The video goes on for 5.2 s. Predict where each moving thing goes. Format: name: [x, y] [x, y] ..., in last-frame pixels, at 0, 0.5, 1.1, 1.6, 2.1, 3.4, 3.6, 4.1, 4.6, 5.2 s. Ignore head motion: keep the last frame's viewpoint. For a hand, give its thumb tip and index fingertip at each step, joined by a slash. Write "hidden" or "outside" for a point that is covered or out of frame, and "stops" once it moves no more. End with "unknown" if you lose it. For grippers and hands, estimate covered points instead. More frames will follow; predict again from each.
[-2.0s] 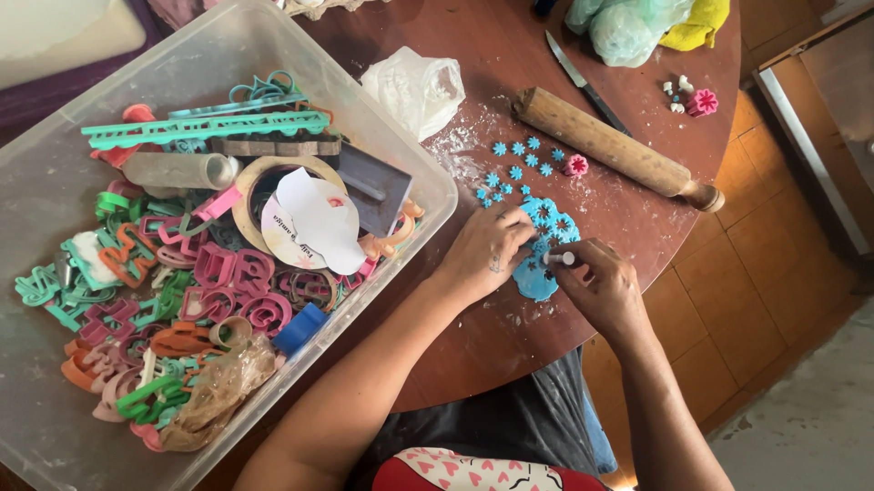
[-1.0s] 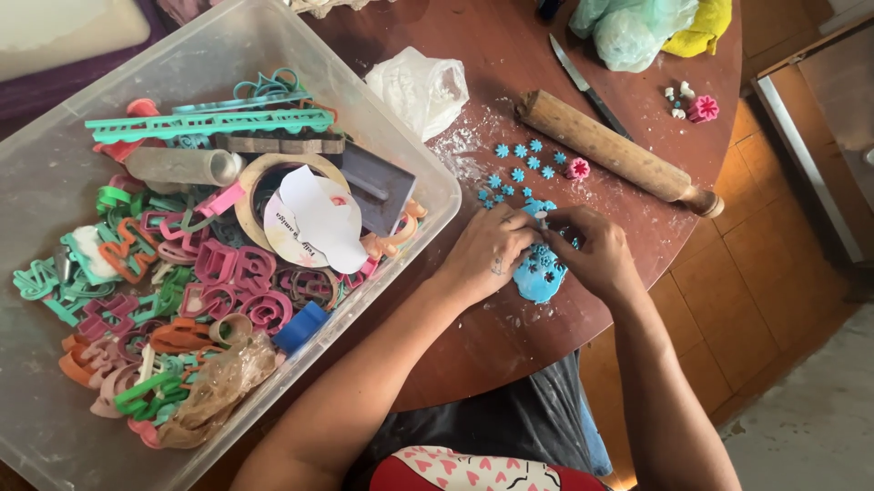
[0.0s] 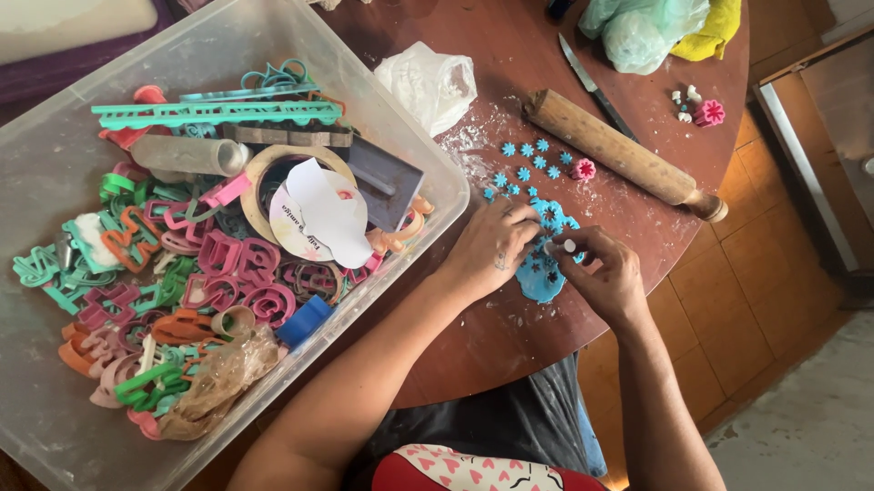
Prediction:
small white plunger cutter: [561, 247] [560, 248] [559, 247] [601, 236] [586, 198] [593, 214] [611, 220] [605, 253] [576, 274] [569, 274]
left hand: [528, 246]/[529, 238] [528, 246]/[529, 239] [529, 247]/[530, 243] [529, 245]/[528, 248] [530, 251]/[535, 250] [540, 206]/[545, 192] [540, 209]/[545, 196] [524, 216]/[523, 213] [532, 215]/[538, 210] [531, 218]/[539, 213]
right hand: [555, 253]/[555, 239] [553, 254]/[551, 237] [553, 250]/[549, 238] [597, 236]/[599, 231] [610, 193]/[596, 197] [629, 213]/[599, 188] [647, 222]/[613, 210] [591, 259]/[600, 245] [563, 279]/[570, 263] [557, 277]/[559, 263]

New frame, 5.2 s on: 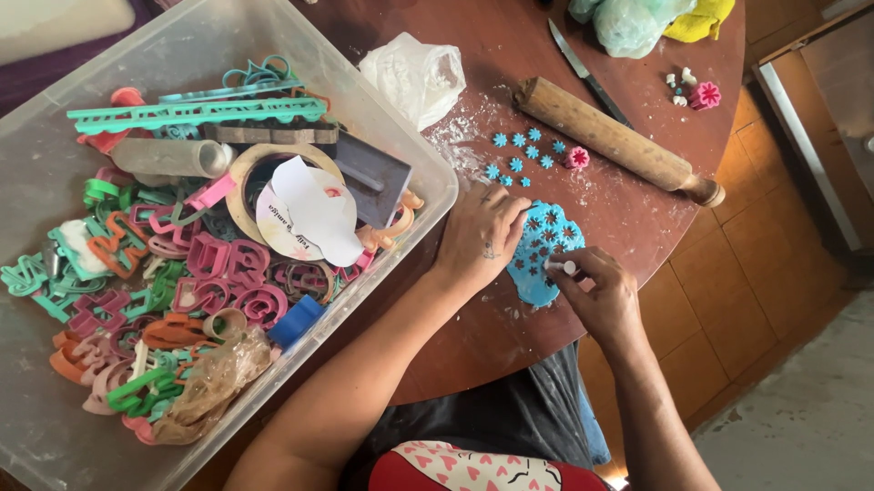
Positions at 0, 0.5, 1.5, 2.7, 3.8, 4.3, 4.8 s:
small white plunger cutter: [560, 267] [559, 265] [548, 211] [568, 182] [581, 231] [542, 254] [534, 251]
left hand: [520, 212]/[527, 207] [534, 246]/[532, 245] [539, 204]/[541, 193] [514, 188]/[524, 180] [509, 202]/[522, 197] [521, 210]/[530, 211] [517, 208]/[529, 210]
right hand: [548, 271]/[550, 256] [547, 270]/[548, 254] [544, 234]/[563, 200] [591, 178]/[570, 179] [586, 236]/[581, 212] [533, 260]/[534, 246] [527, 259]/[523, 245]

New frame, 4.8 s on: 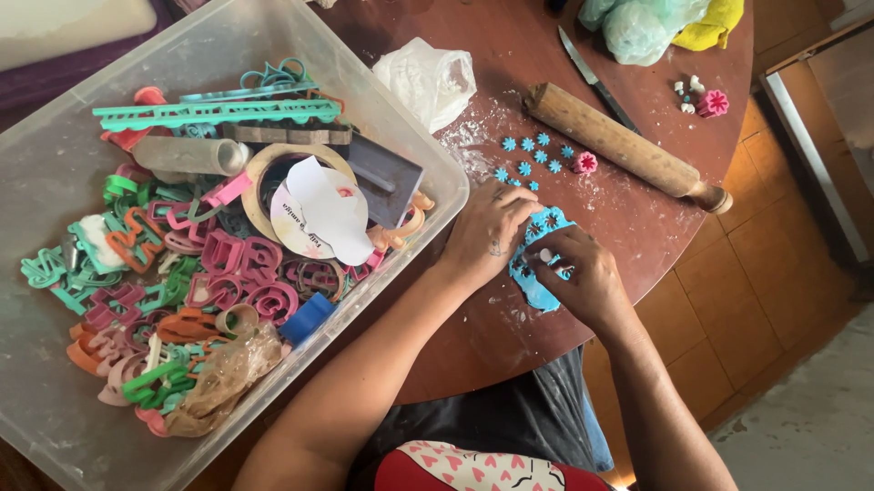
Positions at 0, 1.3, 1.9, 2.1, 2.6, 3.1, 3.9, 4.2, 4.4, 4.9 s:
small white plunger cutter: [541, 255] [536, 253] [574, 202] [590, 201] [551, 229] [555, 229] [601, 187] [626, 182] [612, 187] [579, 201]
left hand: [524, 212]/[536, 215] [523, 213]/[533, 216] [530, 207]/[541, 200] [510, 195]/[520, 183] [520, 194]/[528, 184] [533, 219]/[531, 216] [580, 187]/[577, 171] [528, 192]/[530, 187] [538, 200]/[528, 199] [536, 195]/[524, 199]
right hand: [534, 263]/[530, 249] [527, 255]/[531, 249] [567, 197]/[573, 200] [579, 192]/[590, 190] [592, 184]/[590, 181] [542, 240]/[551, 227] [594, 188]/[585, 186] [617, 178]/[603, 177] [628, 162]/[593, 182] [603, 166]/[602, 151]

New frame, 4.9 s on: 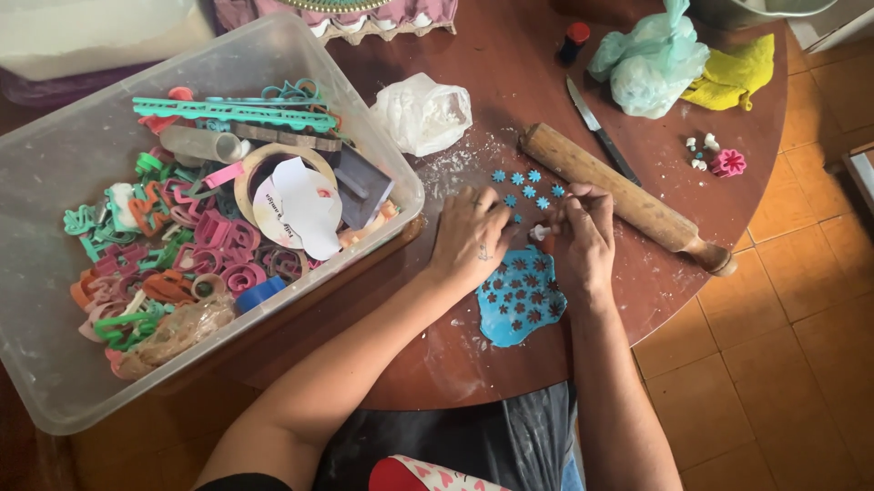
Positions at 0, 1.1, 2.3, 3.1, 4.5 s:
small white plunger cutter: [542, 232] [529, 231] [579, 273] [422, 330] hidden
left hand: [512, 224]/[499, 227] [516, 229]/[530, 219] [505, 206]/[510, 197] [503, 211]/[513, 204] [487, 200]/[494, 203]
right hand: [574, 201]/[575, 187] [551, 226]/[543, 223] [598, 295]/[580, 259] [491, 335]/[501, 320] [481, 312]/[481, 310]

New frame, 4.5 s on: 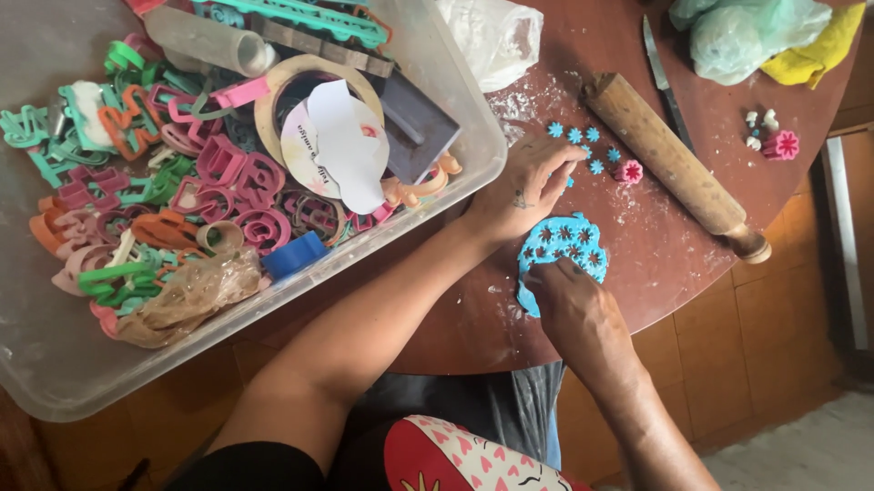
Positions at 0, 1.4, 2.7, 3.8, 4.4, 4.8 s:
small white plunger cutter: hidden hidden [597, 174] [594, 159] [611, 160] [651, 277]
left hand: [572, 161]/[580, 165] [551, 134]/[584, 125] [608, 176]/[598, 157] [597, 157]/[577, 137] [619, 172]/[612, 152] [651, 278]/[661, 274]
right hand: [532, 279]/[533, 277] [599, 128]/[597, 111] [598, 191]/[616, 145] [581, 188]/[595, 181] [628, 218]/[634, 209] [630, 281]/[651, 266]

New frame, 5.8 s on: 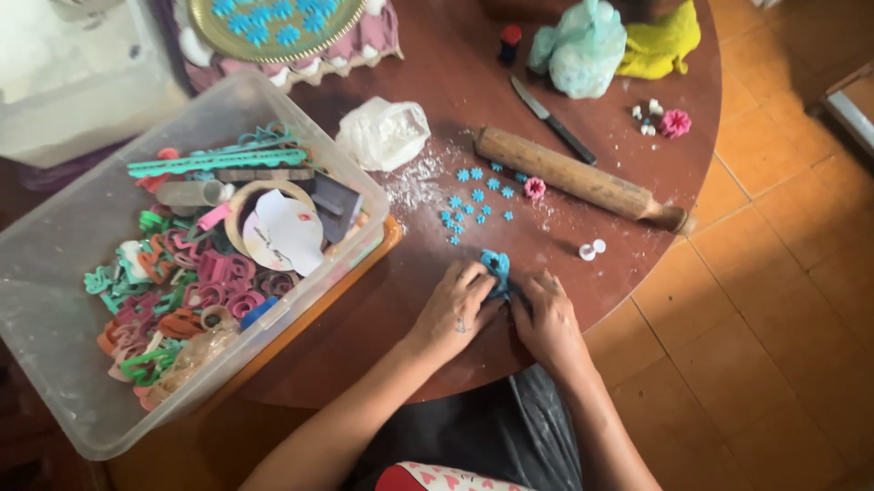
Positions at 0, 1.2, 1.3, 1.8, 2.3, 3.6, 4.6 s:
large piece of blue fondant: [497, 274] hidden hidden [462, 298] [461, 294] [504, 293] hidden
left hand: [502, 300]/[494, 287] [444, 240]/[451, 282] [431, 223]/[436, 272] [471, 249]/[495, 251] [460, 253]/[496, 262] [522, 295]/[533, 265] [482, 269]/[516, 271]
right hand: [508, 295]/[511, 281] [507, 307]/[508, 273] [515, 307]/[522, 283] [472, 309]/[475, 271] [481, 298]/[470, 278] [524, 317]/[527, 249] [498, 273]/[494, 241]

